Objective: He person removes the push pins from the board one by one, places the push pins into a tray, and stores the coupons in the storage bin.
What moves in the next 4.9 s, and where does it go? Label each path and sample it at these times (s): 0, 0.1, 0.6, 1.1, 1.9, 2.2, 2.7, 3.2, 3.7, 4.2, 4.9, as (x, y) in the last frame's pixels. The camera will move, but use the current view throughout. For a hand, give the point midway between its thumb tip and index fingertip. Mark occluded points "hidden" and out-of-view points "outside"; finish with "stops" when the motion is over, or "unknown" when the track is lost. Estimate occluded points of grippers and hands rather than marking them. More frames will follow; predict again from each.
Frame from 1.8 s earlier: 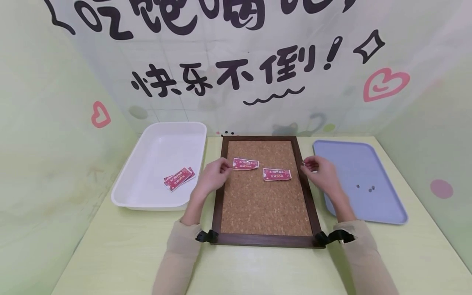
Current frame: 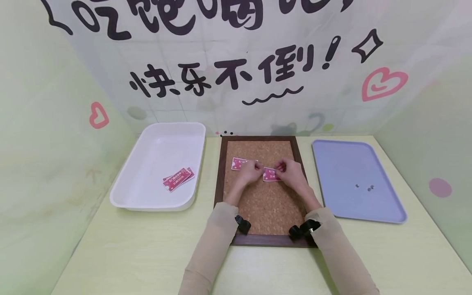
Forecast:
pink coupon: (274, 175) (274, 175) (274, 174) (273, 174) (275, 174) (270, 172) (254, 164) (231, 157) (203, 154) (181, 163) (178, 175)
small metal push pin: hidden hidden hidden hidden (281, 170) (288, 166) (303, 164) (319, 165) (341, 168) (362, 174) (362, 177)
left hand: (264, 171) (265, 171) (265, 171) (265, 171) (263, 172) (257, 169) (241, 162) (217, 156) (188, 156) (165, 165) (163, 177)
right hand: (278, 170) (278, 170) (279, 171) (278, 171) (283, 169) (289, 165) (306, 166) (323, 165) (345, 169) (366, 174) (366, 178)

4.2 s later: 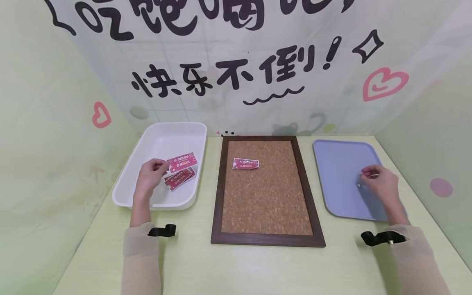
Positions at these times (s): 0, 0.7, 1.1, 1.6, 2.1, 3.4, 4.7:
pink coupon: (182, 162) (180, 174) stops
left hand: (167, 164) (165, 177) (163, 179) (162, 170) (178, 161) (232, 159) (235, 162)
right hand: (366, 174) (367, 177) (367, 178) (367, 172) (347, 162) (266, 161) (248, 160)

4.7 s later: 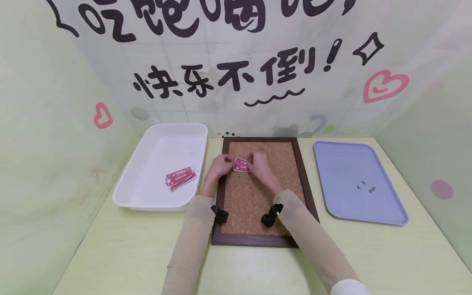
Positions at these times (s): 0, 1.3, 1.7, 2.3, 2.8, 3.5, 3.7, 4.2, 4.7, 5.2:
pink coupon: (243, 165) (243, 165) (243, 165) (245, 165) (246, 167) (240, 162) (234, 159) (216, 159) (196, 162) (180, 167)
small metal push pin: hidden hidden hidden (249, 161) (258, 160) (279, 156) (289, 156) (314, 160) (346, 166) (371, 172)
left hand: (235, 163) (235, 164) (235, 164) (235, 164) (234, 167) (228, 161) (222, 159) (204, 160) (182, 165) (166, 170)
right hand: (248, 161) (248, 163) (248, 162) (250, 161) (260, 161) (282, 158) (291, 157) (318, 161) (350, 165) (374, 172)

